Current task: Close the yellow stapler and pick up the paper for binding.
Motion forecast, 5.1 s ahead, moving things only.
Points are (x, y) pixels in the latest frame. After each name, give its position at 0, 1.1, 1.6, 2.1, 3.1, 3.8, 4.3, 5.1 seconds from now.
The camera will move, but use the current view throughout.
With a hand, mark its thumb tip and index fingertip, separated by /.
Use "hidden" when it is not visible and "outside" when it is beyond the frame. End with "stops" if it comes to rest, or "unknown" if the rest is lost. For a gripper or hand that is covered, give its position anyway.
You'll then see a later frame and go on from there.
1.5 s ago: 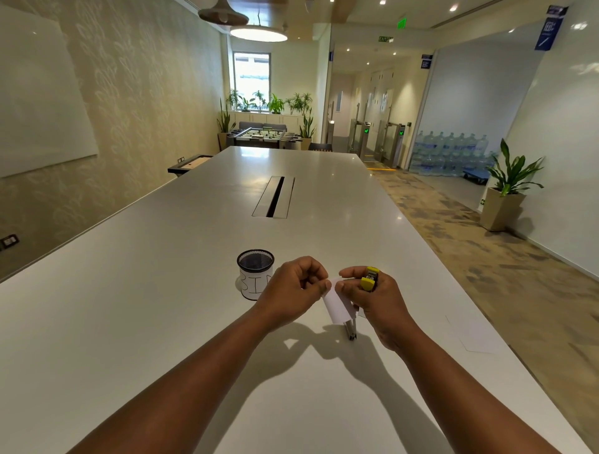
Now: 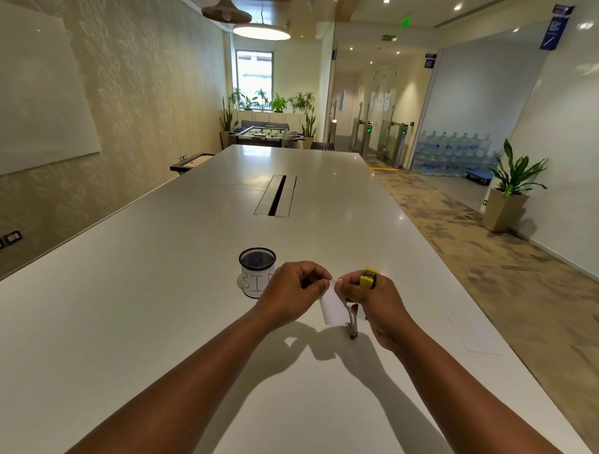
yellow stapler: (367, 282) (372, 286) (372, 288) (369, 287) (377, 289) (364, 296) (340, 301) (334, 303)
small folded white paper: (334, 304) (333, 300) (332, 301) (329, 300) (338, 280) (329, 271) (330, 272) (331, 275)
left hand: (326, 282)/(330, 277) (330, 287)/(322, 278) (320, 282)/(322, 282) (321, 273)/(316, 298) (322, 279)/(317, 292) (317, 274)/(316, 263) (319, 274)/(316, 266) (314, 268)/(315, 264)
right hand: (338, 285)/(338, 286) (342, 287)/(343, 289) (341, 289)/(342, 291) (338, 289)/(339, 291) (352, 280)/(355, 280) (339, 279)/(346, 286) (331, 277)/(328, 278) (327, 275)/(322, 274)

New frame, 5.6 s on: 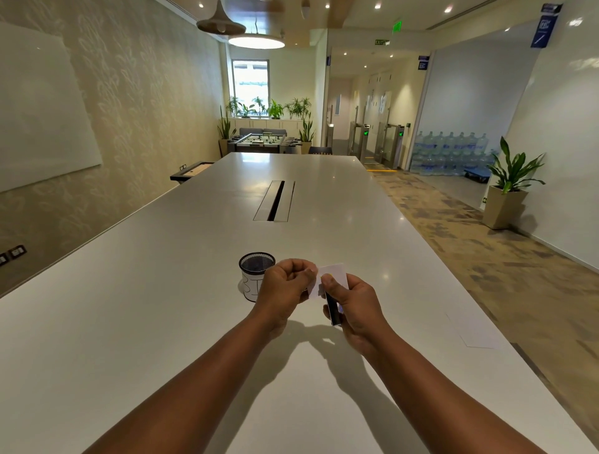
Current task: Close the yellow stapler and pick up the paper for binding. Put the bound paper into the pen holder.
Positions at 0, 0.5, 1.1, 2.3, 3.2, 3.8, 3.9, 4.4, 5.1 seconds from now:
yellow stapler: (332, 305) (332, 313) (343, 310) hidden hidden hidden hidden hidden hidden
small folded white paper: (328, 277) (324, 281) (315, 278) (312, 291) (320, 277) (320, 273) stops
left hand: (319, 270)/(316, 266) (327, 283)/(329, 280) (307, 276)/(310, 276) (304, 292)/(303, 283) (312, 284)/(315, 276) (303, 272)/(313, 265) (303, 272)/(314, 266) (307, 271)/(314, 268) (315, 272)/(314, 274)
right hand: (323, 275)/(319, 278) (321, 284)/(319, 283) (330, 280)/(327, 287) (360, 301)/(374, 284) (338, 274)/(338, 263) (339, 276)/(330, 270) stops

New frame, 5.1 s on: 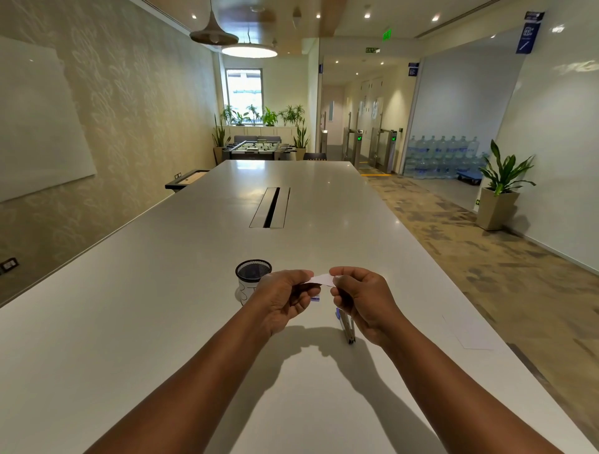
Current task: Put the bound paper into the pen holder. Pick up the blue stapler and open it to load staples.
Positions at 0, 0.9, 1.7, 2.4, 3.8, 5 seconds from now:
small folded white paper: (321, 280) (316, 287) (322, 289) (324, 291) (291, 272) hidden
left hand: (311, 278)/(311, 280) (312, 280)/(308, 288) (319, 288)/(310, 286) (322, 294)/(314, 288) (226, 326)/(235, 323) (215, 318)/(219, 324)
right hand: (336, 280)/(329, 275) (331, 288)/(325, 281) (333, 289)/(327, 282) (335, 292)/(329, 284) (307, 276)/(305, 267) (328, 283)/(321, 280)

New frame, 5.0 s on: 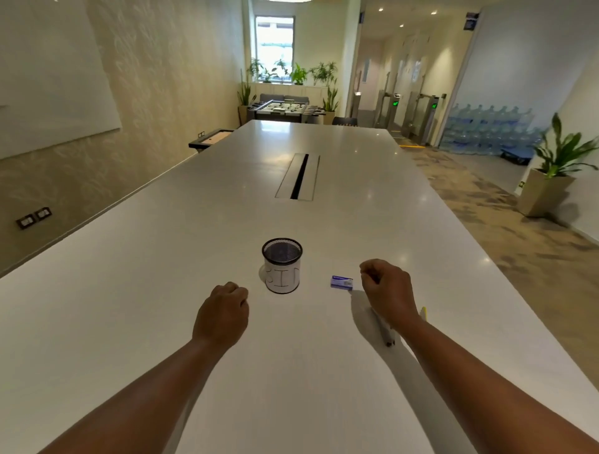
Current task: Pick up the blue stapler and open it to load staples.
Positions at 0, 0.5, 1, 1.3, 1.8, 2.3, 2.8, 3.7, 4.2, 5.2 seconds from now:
blue stapler: (386, 330) (386, 330) (383, 322) (377, 315) (369, 313) (377, 329) (363, 328) (351, 353) (353, 358) (354, 357)
left hand: (237, 300)/(241, 306) (321, 320)/(326, 324) (360, 327)/(369, 311) (357, 322)/(356, 294) (355, 306)/(360, 318) (354, 302)/(351, 322) (333, 295)/(340, 295) (342, 315)/(356, 307) (347, 310)/(357, 310) (343, 310)/(352, 301)
right hand: (368, 275)/(359, 270) (403, 316)/(399, 317) (376, 334)/(378, 321) (381, 326)/(379, 310) (363, 312)/(361, 325) (388, 307)/(382, 322) (374, 329)/(378, 328) (358, 339)/(358, 321) (357, 344)/(352, 315) (371, 332)/(366, 307)

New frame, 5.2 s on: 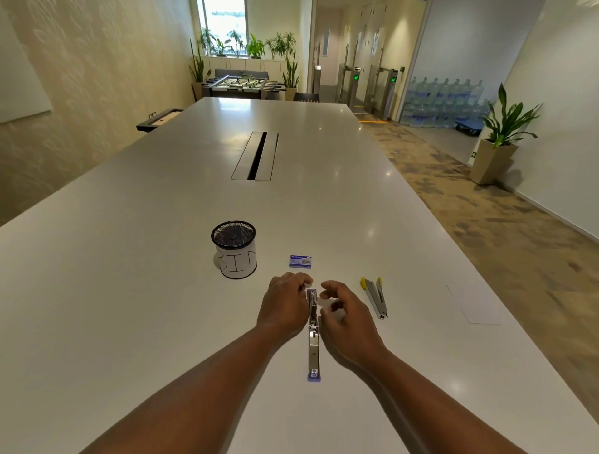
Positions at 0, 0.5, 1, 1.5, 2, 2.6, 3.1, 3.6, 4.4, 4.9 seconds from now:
left hand: (301, 289)/(310, 279) (297, 268)/(297, 253) (307, 266)/(307, 262) (304, 265)/(304, 260) (304, 265)/(303, 261) (305, 265)/(304, 259) (305, 265)/(304, 259) (304, 264)/(304, 258) (305, 262)/(305, 256) (304, 263)/(301, 251)
right hand: (326, 308)/(321, 284) (320, 277)/(320, 263) (310, 268)/(310, 258) (314, 265)/(312, 255) (317, 262)/(321, 271) (315, 274)/(316, 279) (322, 260)/(318, 256) (316, 262)/(316, 257) (316, 261)/(314, 258) (309, 277)/(313, 266)

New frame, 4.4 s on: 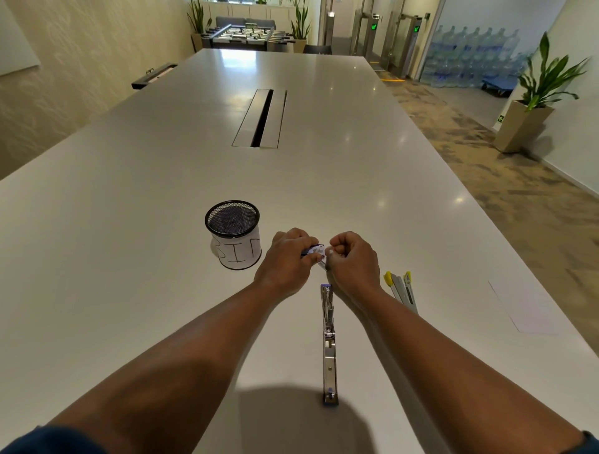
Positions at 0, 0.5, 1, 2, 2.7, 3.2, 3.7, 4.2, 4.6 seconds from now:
blue stapler: (328, 344) (328, 344) (328, 344) (334, 348) (335, 352) (336, 349) (337, 346) (339, 342) (345, 340)
left hand: (319, 250)/(320, 242) (318, 252)/(314, 236) (319, 275)/(326, 266) (330, 285)/(319, 294) (330, 299)/(329, 300) (327, 299)/(327, 289) (321, 285)/(327, 288) (309, 287)/(319, 285) (340, 299)/(330, 285)
right hand: (333, 250)/(331, 247) (325, 270)/(329, 256) (335, 283)/(338, 272) (323, 328)/(339, 311) (322, 326)/(350, 300) (323, 326)/(348, 303) (329, 322)/(328, 310) (327, 332)/(332, 292) (336, 328)/(344, 288)

